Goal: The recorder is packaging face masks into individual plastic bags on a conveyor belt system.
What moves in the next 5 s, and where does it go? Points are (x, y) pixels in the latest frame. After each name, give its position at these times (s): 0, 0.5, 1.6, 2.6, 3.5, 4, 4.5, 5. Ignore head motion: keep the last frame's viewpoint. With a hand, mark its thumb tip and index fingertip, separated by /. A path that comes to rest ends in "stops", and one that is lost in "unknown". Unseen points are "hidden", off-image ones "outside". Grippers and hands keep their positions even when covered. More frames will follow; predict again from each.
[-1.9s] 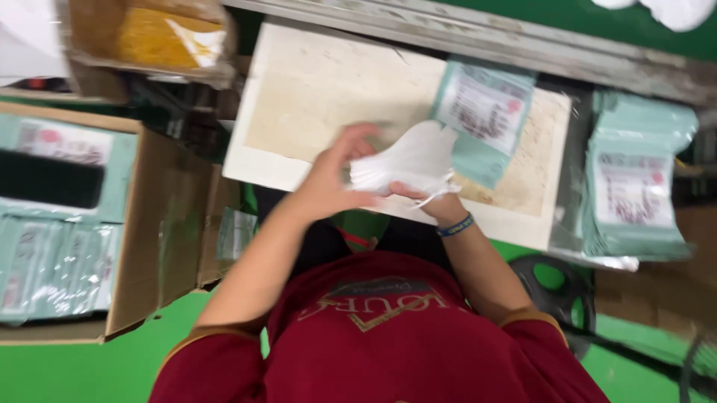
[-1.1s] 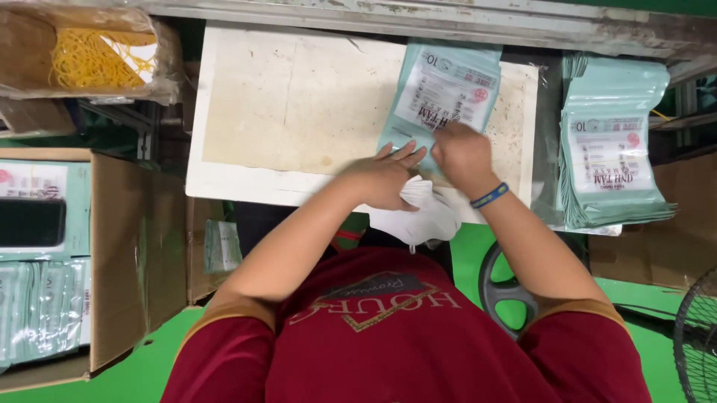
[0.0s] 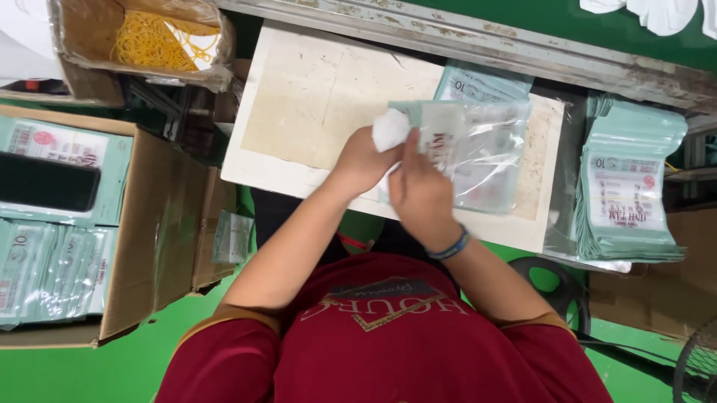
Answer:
stack of white face masks: (391, 140) (418, 220) (455, 219) (425, 247) outside outside stops
teal printed plastic bag: (468, 153) (411, 219) (455, 216) (426, 233) outside outside stops
left hand: (406, 152)/(405, 141) (412, 226)/(420, 213) (426, 209)/(423, 194) (393, 217)/(382, 209) outside (299, 134)/(286, 112) (320, 119)/(310, 99) outside
right hand: (403, 166)/(415, 128) (411, 209)/(415, 164) (470, 203)/(471, 197) (462, 202)/(463, 196) (499, 163)/(487, 166) (494, 120)/(492, 108) outside outside

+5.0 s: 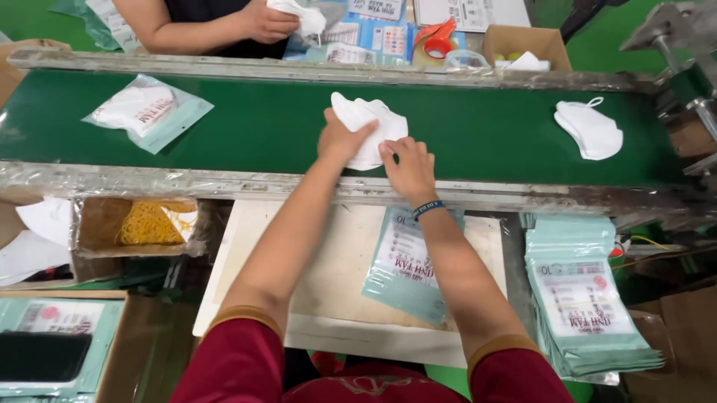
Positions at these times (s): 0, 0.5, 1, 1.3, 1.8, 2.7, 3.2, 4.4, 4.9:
stack of white face masks: (367, 130) (359, 196) (335, 298) (342, 284) (361, 362) (425, 327) (362, 277) (371, 291) (396, 338)
teal printed plastic bag: (410, 264) (410, 264) (410, 264) (410, 264) (410, 264) (432, 253) (417, 235) (365, 304) (393, 325)
left hand: (373, 126)/(338, 120) (356, 229)/(323, 151) (338, 310)/(327, 265) (333, 299)/(327, 266) (341, 348)/(351, 316) (407, 321)/(415, 298) (357, 276)/(360, 261) (371, 303)/(383, 296) (374, 317)/(366, 286)
right hand: (382, 149)/(387, 146) (399, 216)/(405, 171) (334, 306)/(338, 274) (345, 298)/(348, 272) (427, 286)/(427, 277) (448, 258)/(432, 253) (424, 258)/(413, 235) (349, 357)/(335, 326) (393, 311)/(389, 302)

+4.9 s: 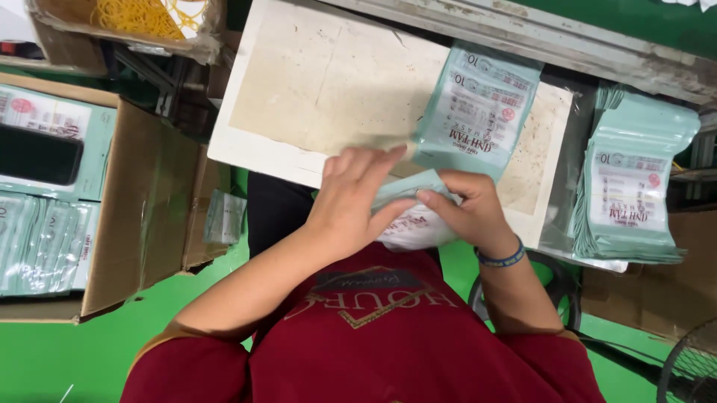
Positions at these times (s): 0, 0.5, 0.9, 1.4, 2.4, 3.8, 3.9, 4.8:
stack of white face masks: (417, 224) (426, 230) (423, 248) (371, 11) outside outside outside hidden
teal printed plastic bag: (416, 210) (429, 220) (425, 234) outside outside stops
teal printed plastic bag: (474, 121) (474, 121) (474, 121) (474, 121) (474, 121) (473, 138) stops
left hand: (407, 201)/(403, 164) (407, 209)/(385, 206) (400, 221)/(388, 212) (279, 16)/(284, 23) (282, 132)/(270, 115) (288, 148)/(280, 131) (288, 149)/(280, 132) (311, 105)/(304, 82)
right hand: (421, 196)/(417, 186) (454, 203)/(451, 196) (458, 209)/(454, 202) (529, 159)/(517, 157) (473, 157)/(489, 145) (470, 143)/(478, 116) (473, 148)/(476, 126) outside

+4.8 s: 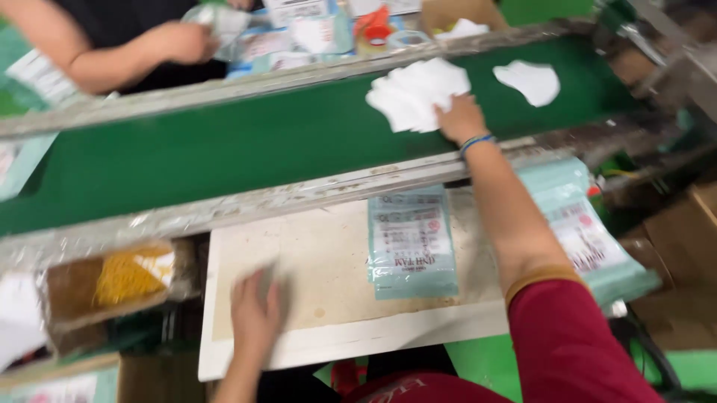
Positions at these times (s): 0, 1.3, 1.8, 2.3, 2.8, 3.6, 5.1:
stack of white face masks: (418, 93) (314, 301) (332, 323) (349, 344) (373, 367) (431, 366) (367, 309)
teal printed plastic bag: (411, 249) (411, 249) (411, 249) (411, 249) (411, 249) (418, 248) (381, 280)
left hand: (276, 282)/(265, 267) (320, 352)/(264, 284) (334, 350)/(309, 308) (330, 341)/(319, 310) outside/(344, 364) (425, 374)/(424, 338) (363, 331)/(370, 309)
right hand: (436, 107)/(456, 96) (336, 339)/(326, 297) (335, 358)/(316, 312) (342, 345)/(334, 327) (392, 333)/(379, 311) (430, 289)/(427, 279) (363, 363)/(342, 330)

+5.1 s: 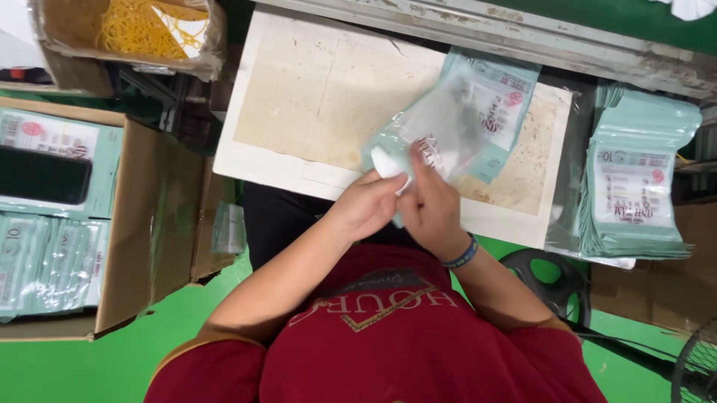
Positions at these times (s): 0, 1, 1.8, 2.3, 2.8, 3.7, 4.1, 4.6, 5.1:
stack of white face masks: (406, 160) (422, 236) outside stops
teal printed plastic bag: (431, 137) (424, 229) outside stops
left hand: (399, 177)/(410, 160) (407, 214)/(390, 211) (264, 46)/(267, 42) (319, 143)/(306, 124) (325, 144)/(315, 125) (324, 144)/(317, 125) (326, 146)/(319, 126) (325, 152)/(318, 132) (323, 152)/(317, 132)
right hand: (398, 200)/(394, 158) (450, 203)/(447, 199) (492, 155)/(509, 136) (471, 157)/(506, 143) (482, 151)/(511, 134) (483, 151)/(514, 133) (481, 156)/(511, 140) stops

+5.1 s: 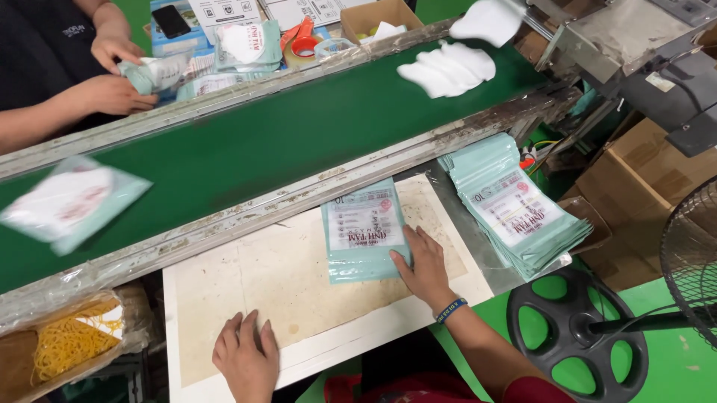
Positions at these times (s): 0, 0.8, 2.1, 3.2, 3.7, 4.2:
stack of white face masks: (448, 69) (380, 90) (302, 318) (350, 344) (390, 326) (395, 323)
teal printed plastic bag: (365, 231) (365, 231) (365, 231) (365, 231) (382, 220) (383, 219)
left hand: (267, 327)/(254, 313) (267, 336)/(253, 321) (315, 341)/(278, 288) (334, 375)/(315, 329) (387, 322)/(388, 291) (394, 319)/(395, 293)
right hand: (393, 254)/(407, 228) (393, 103)/(412, 97) (321, 332)/(303, 298) (362, 305)/(352, 285) (391, 260)/(392, 257) (384, 244)/(371, 231)

